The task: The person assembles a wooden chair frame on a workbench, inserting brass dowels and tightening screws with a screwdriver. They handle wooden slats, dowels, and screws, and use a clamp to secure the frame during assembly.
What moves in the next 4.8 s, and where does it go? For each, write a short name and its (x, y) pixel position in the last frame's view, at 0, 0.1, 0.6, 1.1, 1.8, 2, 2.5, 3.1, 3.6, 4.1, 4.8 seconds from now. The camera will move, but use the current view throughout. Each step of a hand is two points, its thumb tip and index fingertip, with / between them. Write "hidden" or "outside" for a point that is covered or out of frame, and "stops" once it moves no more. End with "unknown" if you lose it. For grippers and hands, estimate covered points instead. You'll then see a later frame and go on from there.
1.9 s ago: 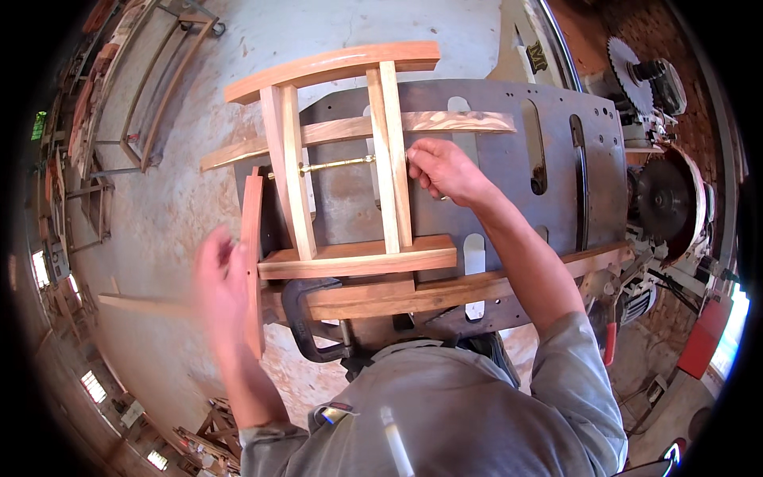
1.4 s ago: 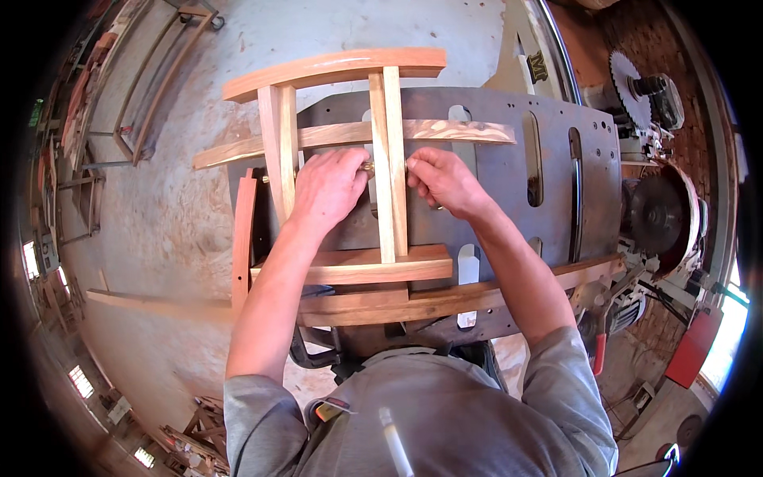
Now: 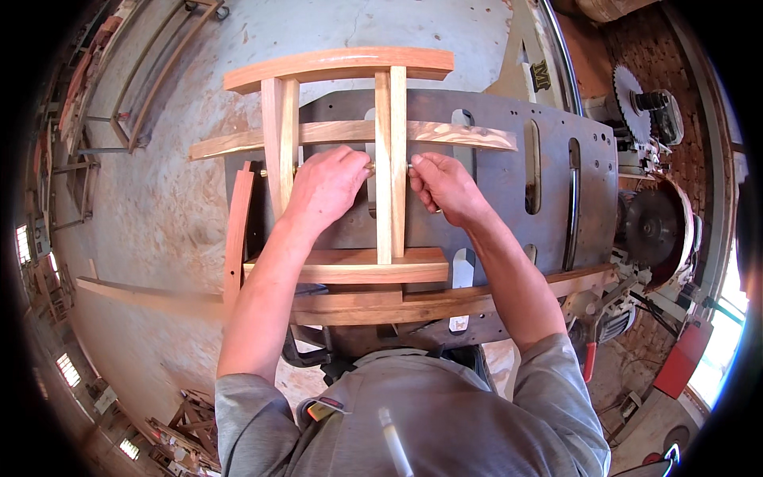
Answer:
right hand: (412, 164)/(409, 172) (414, 157)/(410, 168) (415, 165)/(411, 168) (418, 161)/(414, 172) (417, 163)/(412, 177) (418, 165)/(412, 173) (421, 163)/(416, 175) (420, 163)/(417, 174) (420, 163)/(418, 176) (421, 164)/(419, 176) (429, 161)/(426, 177)

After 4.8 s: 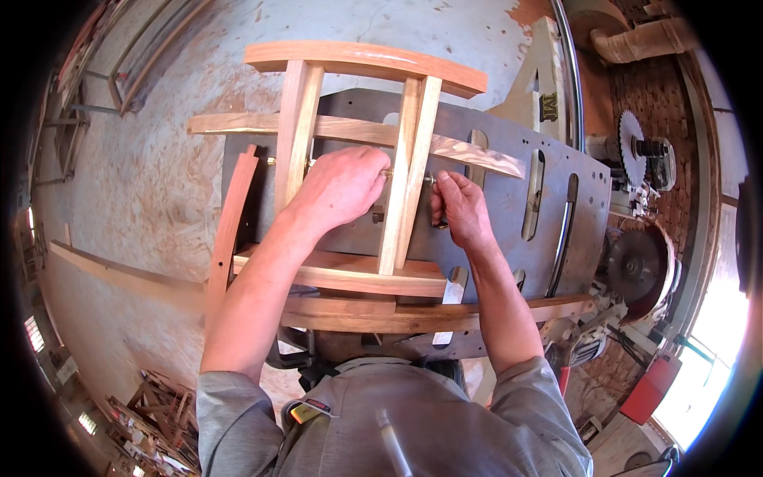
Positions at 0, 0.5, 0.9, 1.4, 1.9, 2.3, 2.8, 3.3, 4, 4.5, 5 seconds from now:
small brass nut: (387, 173) (387, 173) (388, 172) (389, 171) (389, 172) (402, 172) (401, 172) (401, 172) (403, 169) hidden hidden
left hand: (379, 176)/(378, 169) (380, 175)/(371, 173) (378, 178)/(376, 169) (379, 176)/(371, 173) (379, 174)/(376, 168) (394, 172)/(388, 170) (391, 172)/(384, 170) (391, 174)/(387, 169) (388, 172)/(386, 168) (396, 165)/(392, 161) (389, 165)/(391, 160)

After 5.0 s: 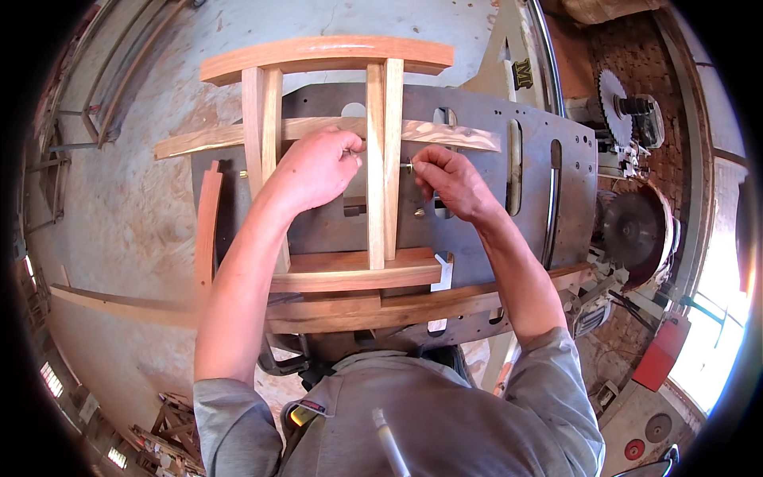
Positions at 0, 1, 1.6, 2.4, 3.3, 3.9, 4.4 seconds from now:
reddish wooden slat with hole: (204, 256) (204, 256) (204, 256) (204, 256) (204, 256) (193, 259) (275, 316)
silver threaded rod: (407, 166) (451, 167) (450, 232) (509, 247) (518, 270) (472, 283) (386, 359)
small brass nut: hidden hidden (450, 238) (447, 209) (425, 221) stops
left hand: (353, 158)/(356, 152) (362, 166)/(357, 165) (448, 251)/(441, 224) (423, 226)/(423, 223) (375, 217)/(377, 194) (196, 284)/(188, 285) (310, 357)/(284, 326)
right hand: (416, 164)/(413, 171) (464, 166)/(461, 176) (459, 233)/(454, 233) (522, 253)/(512, 259) (525, 279)/(521, 278) (489, 293)/(480, 299) (413, 361)/(410, 351)

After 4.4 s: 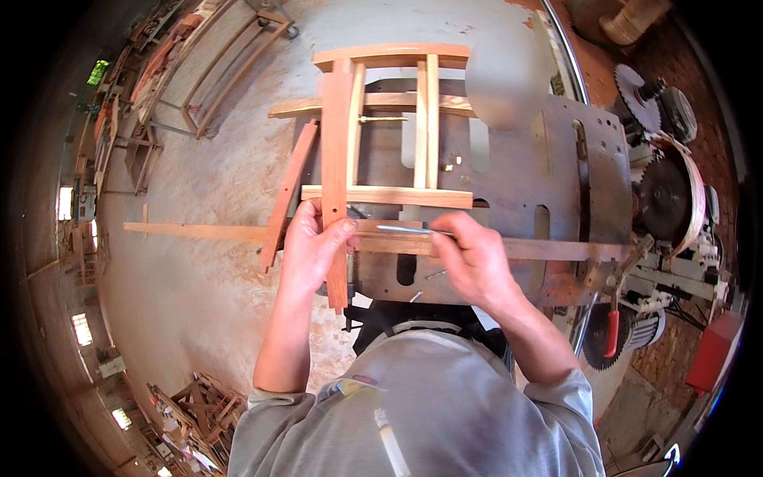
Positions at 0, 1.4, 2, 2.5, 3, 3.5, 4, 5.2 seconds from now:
reddish wooden slat with hole: (335, 191) (441, 200) (441, 205) (438, 210) (421, 209) (420, 208) (362, 206) (390, 211)
silver threaded rod: (411, 230) (416, 235) (423, 244) (414, 241) (421, 246) (422, 249) (466, 220) (471, 240)
left hand: (351, 216)/(339, 203) (416, 263)/(393, 213) (414, 268)/(392, 218) (416, 271)/(393, 220) (409, 264)/(399, 226) (403, 262)/(395, 226) (364, 239)/(360, 212) (387, 235)/(387, 224)
right hand: (434, 238)/(433, 229) (434, 247)/(430, 238) (437, 255)/(435, 246) (433, 253)/(429, 244) (436, 253)/(435, 249) (433, 258)/(433, 253) (479, 234)/(475, 233) (480, 257)/(477, 238)

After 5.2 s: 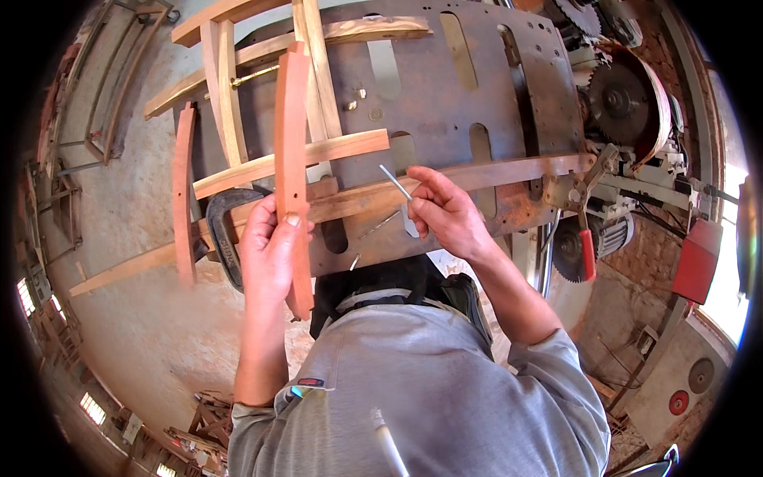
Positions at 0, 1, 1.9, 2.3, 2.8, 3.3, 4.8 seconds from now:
reddish wooden slat with hole: (291, 181) (337, 167) (277, 191) (282, 197) (298, 201) (299, 199) (331, 178)
silver threaded rod: (398, 185) (343, 217) (365, 229) (358, 224) (359, 157) (357, 163) hidden
metal drill bit: (383, 222) hidden hidden hidden (332, 200) (335, 207) (340, 219)
left hand: (295, 212)/(292, 198) (325, 231)/(304, 198) (275, 215)/(280, 199) (281, 225)/(287, 209) (298, 231)/(305, 213) (304, 229)/(306, 210) (334, 250)/(306, 202)
right hand: (414, 203)/(405, 180) (364, 222)/(354, 218) (390, 257)/(381, 249) (380, 249)/(373, 243) (359, 207)/(354, 204) (353, 210)/(358, 200) (347, 229)/(354, 236)

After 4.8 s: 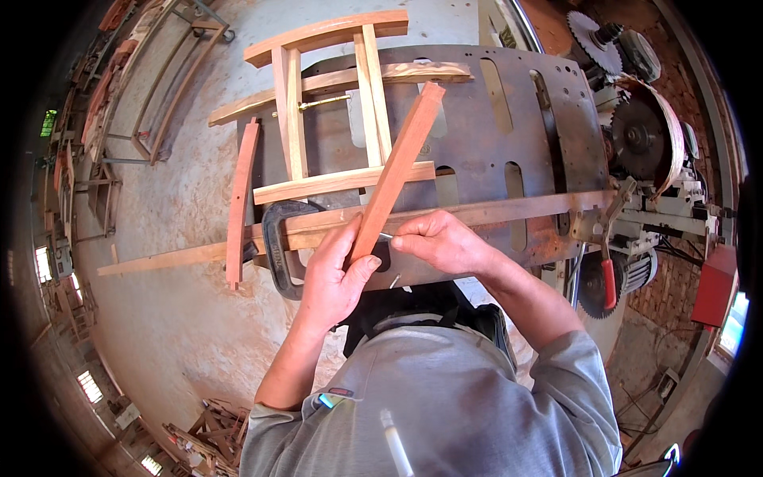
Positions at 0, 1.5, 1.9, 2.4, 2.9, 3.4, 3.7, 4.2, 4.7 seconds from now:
reddish wooden slat with hole: (385, 197) (362, 205) (367, 205) (373, 204) stops
silver threaded rod: hidden (401, 201) (395, 208) stops
left hand: (382, 259)/(361, 216) (363, 245)/(361, 221) (368, 244)/(366, 220) (374, 245)/(372, 221) stops
right hand: (394, 244)/(399, 252) (402, 239)/(401, 230) (398, 240)/(398, 235) (394, 238)/(395, 239) (401, 237)/(400, 240) (401, 240)/(395, 236) stops

